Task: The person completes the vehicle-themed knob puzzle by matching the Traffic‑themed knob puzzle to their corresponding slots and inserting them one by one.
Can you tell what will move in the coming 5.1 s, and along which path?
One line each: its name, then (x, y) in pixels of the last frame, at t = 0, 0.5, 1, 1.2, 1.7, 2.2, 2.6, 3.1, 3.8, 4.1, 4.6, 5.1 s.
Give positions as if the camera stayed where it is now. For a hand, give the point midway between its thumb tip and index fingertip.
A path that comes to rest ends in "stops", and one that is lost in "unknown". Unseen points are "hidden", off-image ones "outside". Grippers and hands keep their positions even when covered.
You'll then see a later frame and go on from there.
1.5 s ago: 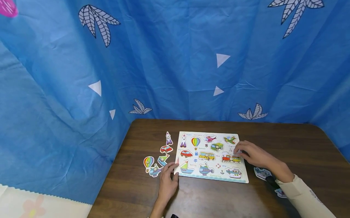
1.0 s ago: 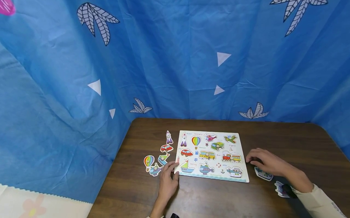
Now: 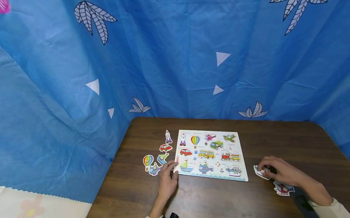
white ship puzzle piece: (262, 172) (262, 171) (258, 168) (255, 167) (243, 168) (234, 170) stops
right hand: (262, 175) (261, 175) (256, 172) (253, 171) (244, 170) (235, 173) (233, 175) (232, 176) (231, 177) (236, 173) (255, 175) (270, 185)

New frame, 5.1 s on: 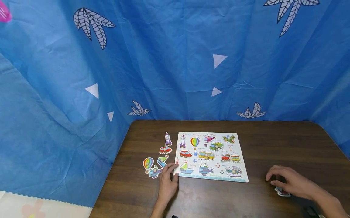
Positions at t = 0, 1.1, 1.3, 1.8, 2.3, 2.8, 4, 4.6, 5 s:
pink helicopter puzzle piece: (283, 190) (284, 189) (283, 189) (281, 186) (270, 174) (253, 160) (226, 145) (212, 139) (210, 138)
right hand: (271, 184) (286, 194) (286, 195) (283, 192) (271, 180) (255, 166) (228, 148) (213, 142) (209, 141)

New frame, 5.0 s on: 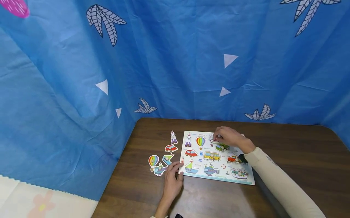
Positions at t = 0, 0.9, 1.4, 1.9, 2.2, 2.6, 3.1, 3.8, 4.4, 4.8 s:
left hand: (182, 170) (182, 171) (182, 171) (182, 171) (182, 171) (182, 170) (182, 170) (176, 167) (161, 166) (162, 169)
right hand: (216, 141) (214, 141) (215, 140) (233, 148) (243, 160) (249, 171) stops

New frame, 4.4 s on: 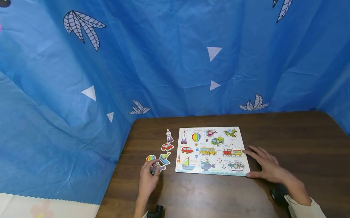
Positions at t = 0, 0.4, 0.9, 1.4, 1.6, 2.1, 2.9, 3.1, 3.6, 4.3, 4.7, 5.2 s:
blue submarine puzzle piece: (156, 169) (157, 168) (157, 169) (156, 169) (156, 169) (156, 169) (168, 164) (174, 162) (189, 163) (205, 164) stops
left hand: (158, 166) (159, 169) (159, 169) (157, 169) (156, 169) (156, 169) (169, 164) (175, 163) (190, 162) (205, 164) stops

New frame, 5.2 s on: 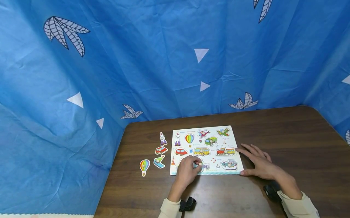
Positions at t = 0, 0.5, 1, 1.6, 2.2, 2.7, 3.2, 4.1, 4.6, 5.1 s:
rainbow hot-air balloon puzzle piece: (144, 166) (144, 166) (144, 166) (144, 166) (145, 167) (144, 167) (144, 166) (145, 166) (145, 164) (151, 157)
left hand: (201, 166) (201, 166) (196, 162) (166, 163) (146, 167) (144, 170) (143, 170) (142, 168) (142, 167) (149, 159)

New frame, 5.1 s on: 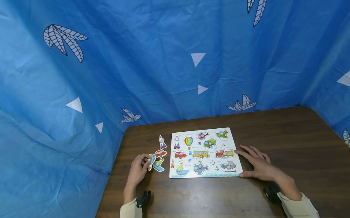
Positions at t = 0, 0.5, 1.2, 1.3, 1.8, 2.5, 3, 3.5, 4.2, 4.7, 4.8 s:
rainbow hot-air balloon puzzle piece: (150, 160) (164, 148) (182, 140) (184, 140) (188, 142) stops
left hand: (149, 162) (162, 149) (182, 141) (184, 141) (188, 143) (189, 142) (187, 141) (178, 140) (166, 143) (160, 143) (160, 143)

